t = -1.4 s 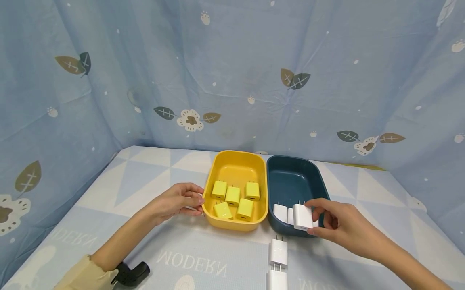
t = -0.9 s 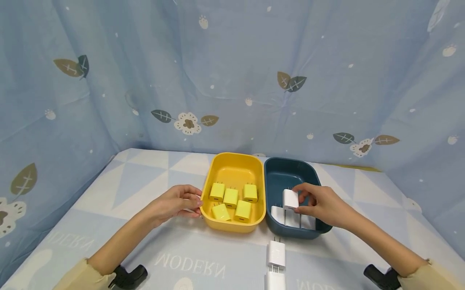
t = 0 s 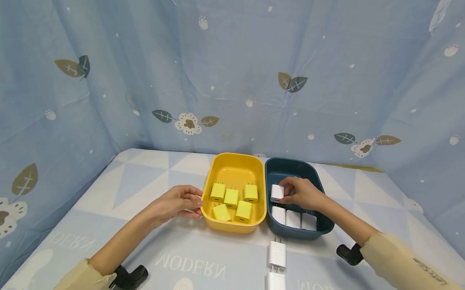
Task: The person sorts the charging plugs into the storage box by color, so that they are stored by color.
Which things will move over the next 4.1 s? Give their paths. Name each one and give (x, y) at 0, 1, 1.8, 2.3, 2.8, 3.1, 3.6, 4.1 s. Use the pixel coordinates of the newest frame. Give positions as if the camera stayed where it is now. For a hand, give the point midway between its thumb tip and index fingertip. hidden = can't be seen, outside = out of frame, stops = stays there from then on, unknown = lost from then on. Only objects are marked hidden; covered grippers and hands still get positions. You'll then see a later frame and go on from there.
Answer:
white charging plug: (277, 254) (277, 254) (277, 254) (277, 254) (276, 255) (277, 255) (283, 250) (289, 232)
right hand: (278, 194) (280, 198) (282, 236) (277, 258) (275, 259) (276, 259) (284, 255) (292, 235)

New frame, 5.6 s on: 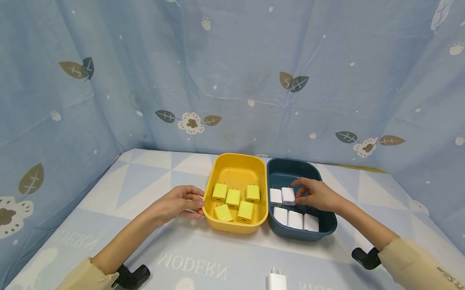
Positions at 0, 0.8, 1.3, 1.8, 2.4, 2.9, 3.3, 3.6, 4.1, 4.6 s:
white charging plug: (277, 283) (277, 283) (277, 283) (277, 283) (277, 284) (277, 284) (280, 282) (284, 278) (290, 264) (299, 237)
right hand: (291, 194) (292, 201) (294, 216) (288, 258) (280, 288) outside (284, 283) (288, 279) (290, 264) (300, 241)

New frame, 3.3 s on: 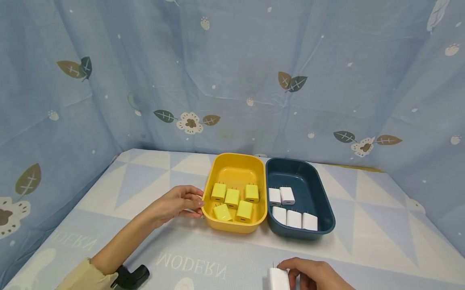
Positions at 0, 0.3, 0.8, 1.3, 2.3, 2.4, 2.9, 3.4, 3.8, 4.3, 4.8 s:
white charging plug: (279, 281) (283, 277) (289, 263) (298, 236) (306, 199) (306, 199) (303, 196) (303, 201) stops
right hand: (283, 282) (287, 278) (289, 262) (299, 239) (308, 202) (306, 201) (304, 197) (302, 199) (304, 200) (303, 208) (303, 218)

